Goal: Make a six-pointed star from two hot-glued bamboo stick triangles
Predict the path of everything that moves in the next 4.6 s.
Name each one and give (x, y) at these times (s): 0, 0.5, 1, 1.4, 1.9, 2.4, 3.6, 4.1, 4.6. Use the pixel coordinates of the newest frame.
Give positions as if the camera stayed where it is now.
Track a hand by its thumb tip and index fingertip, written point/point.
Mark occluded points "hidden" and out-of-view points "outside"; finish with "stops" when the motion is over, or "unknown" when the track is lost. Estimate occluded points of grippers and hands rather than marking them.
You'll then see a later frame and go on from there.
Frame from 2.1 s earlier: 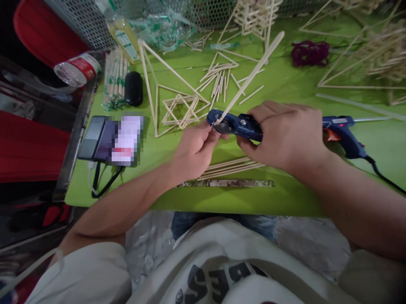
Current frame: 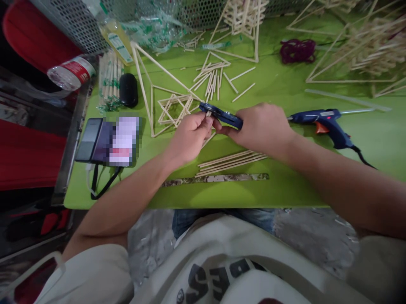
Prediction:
dark blue hand cutter: (225, 117) (269, 72) (268, 73) (259, 82) (267, 76) (261, 80) (310, 40) (297, 52) (287, 62)
bamboo sticks: (228, 156) (228, 156) (228, 156) (240, 159) (239, 158) (240, 159) (230, 105) (222, 99) (223, 103)
left hand: (222, 113)/(215, 133) (197, 132)/(203, 134) (216, 142)/(218, 142) (227, 163)/(226, 165) (228, 158)/(224, 160) (228, 162)/(225, 163) (226, 125)/(222, 136) (226, 125)/(227, 131) (229, 126)/(227, 135)
right hand: (216, 128)/(240, 132) (246, 93)/(281, 103) (246, 95)/(281, 105) (243, 100)/(268, 112) (248, 94)/(270, 109) (243, 98)/(273, 108) (279, 59)/(281, 91) unknown

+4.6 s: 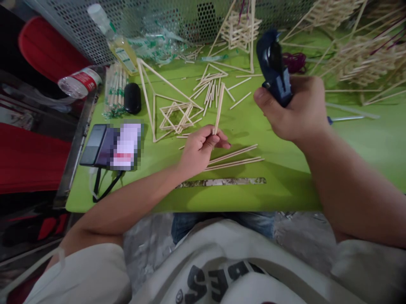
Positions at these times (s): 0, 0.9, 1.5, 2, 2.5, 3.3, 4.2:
dark blue hand cutter: (277, 74) (232, 119) (225, 127) (226, 128) (224, 128) (222, 127) (266, 81)
bamboo sticks: (218, 111) (211, 91) (226, 100) (227, 99) (226, 98) (220, 100) hidden
left hand: (225, 132)/(225, 140) (208, 123)/(212, 130) (211, 127)/(213, 136) (211, 130)/(214, 136) (214, 129)/(212, 139) (212, 129)/(213, 137) (219, 142)/(221, 146)
right hand: (252, 91)/(272, 107) (238, 130)/(235, 115) (234, 136)/(234, 123) (233, 137)/(235, 126) (232, 136)/(235, 130) (224, 136)/(235, 141) (247, 100)/(279, 111)

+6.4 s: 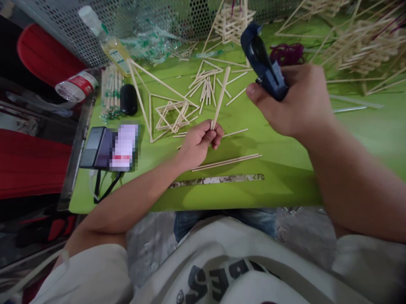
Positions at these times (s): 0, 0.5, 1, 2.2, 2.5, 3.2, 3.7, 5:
dark blue hand cutter: (266, 68) (248, 88) (229, 119) (222, 124) (221, 123) (219, 120) (236, 97) (243, 91)
bamboo sticks: (221, 99) (207, 82) (213, 77) (220, 85) (219, 85) (215, 90) (199, 120) hidden
left hand: (221, 129)/(222, 139) (213, 123)/(218, 131) (206, 128)/(216, 132) (209, 125)/(207, 143) (206, 125)/(206, 143) (211, 120)/(210, 134) (205, 119)/(208, 131) (217, 163)/(216, 164)
right hand: (248, 92)/(278, 101) (242, 105)/(253, 111) (236, 129)/(238, 121) (230, 136)/(237, 128) (226, 135)/(232, 130) (219, 130)/(237, 134) (224, 112)/(250, 120) (232, 106)/(259, 114)

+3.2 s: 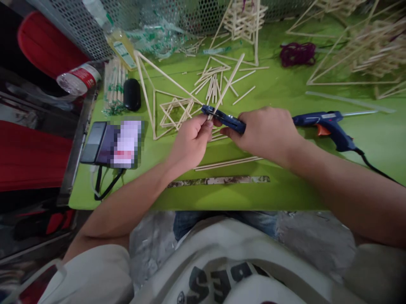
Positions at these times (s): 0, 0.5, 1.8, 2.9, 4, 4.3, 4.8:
dark blue hand cutter: (226, 119) (245, 96) (254, 90) hidden (232, 125) (230, 127) (229, 127)
bamboo sticks: (227, 87) (207, 118) hidden hidden hidden hidden hidden
bamboo sticks: (228, 162) (228, 162) (235, 163) (224, 99) (238, 84) (240, 86) (235, 86)
left hand: (219, 118)/(217, 133) (213, 117)/(215, 129) (221, 163)/(220, 164) (222, 129)/(221, 142) (215, 129)/(212, 144) (219, 127)/(211, 146) (218, 127)/(217, 143)
right hand: (225, 130)/(244, 134) (232, 111)/(258, 120) (241, 105)/(269, 114) unknown

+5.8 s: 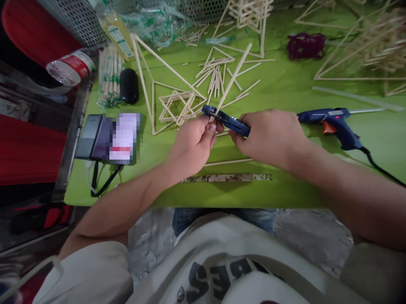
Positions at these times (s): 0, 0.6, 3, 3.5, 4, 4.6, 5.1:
dark blue hand cutter: (228, 121) (226, 117) hidden (260, 89) (239, 117) (234, 119) (232, 119)
bamboo sticks: (232, 82) (212, 116) hidden hidden hidden hidden hidden
bamboo sticks: (228, 162) (228, 162) (228, 101) (222, 69) (244, 68) (229, 76) (234, 69)
left hand: (223, 117)/(220, 137) (224, 115)/(220, 134) (232, 132)/(229, 146) (222, 125)/(227, 138) (224, 124)/(225, 135) (229, 121)/(223, 135) (226, 121)/(223, 136)
right hand: (236, 132)/(243, 136) (228, 128)/(241, 136) unknown

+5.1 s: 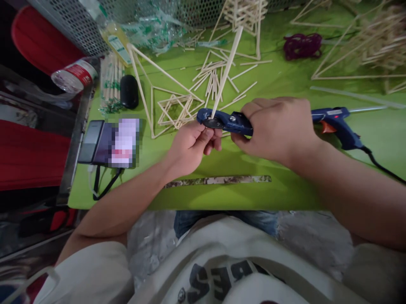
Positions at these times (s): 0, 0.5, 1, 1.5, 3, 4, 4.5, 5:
dark blue hand cutter: (228, 122) (228, 123) (228, 123) (226, 124) (273, 65) (270, 72) (279, 61) (289, 50)
bamboo sticks: (226, 73) (233, 75) (237, 74) (229, 79) hidden hidden hidden hidden
bamboo sticks: (232, 134) (232, 134) (232, 134) (232, 134) (232, 134) (241, 149) (238, 88) (231, 105)
left hand: (220, 125)/(219, 139) (219, 127)/(216, 141) (222, 129)/(221, 142) (221, 127)/(218, 141) (192, 130)/(203, 119) (211, 154)/(217, 152) (229, 135)/(226, 143) (227, 136)/(231, 143)
right hand: (234, 134)/(241, 125) (233, 134)/(238, 126) (234, 134)/(239, 126) (233, 135)/(241, 131) (249, 93)/(291, 102) (252, 97)/(287, 105) unknown

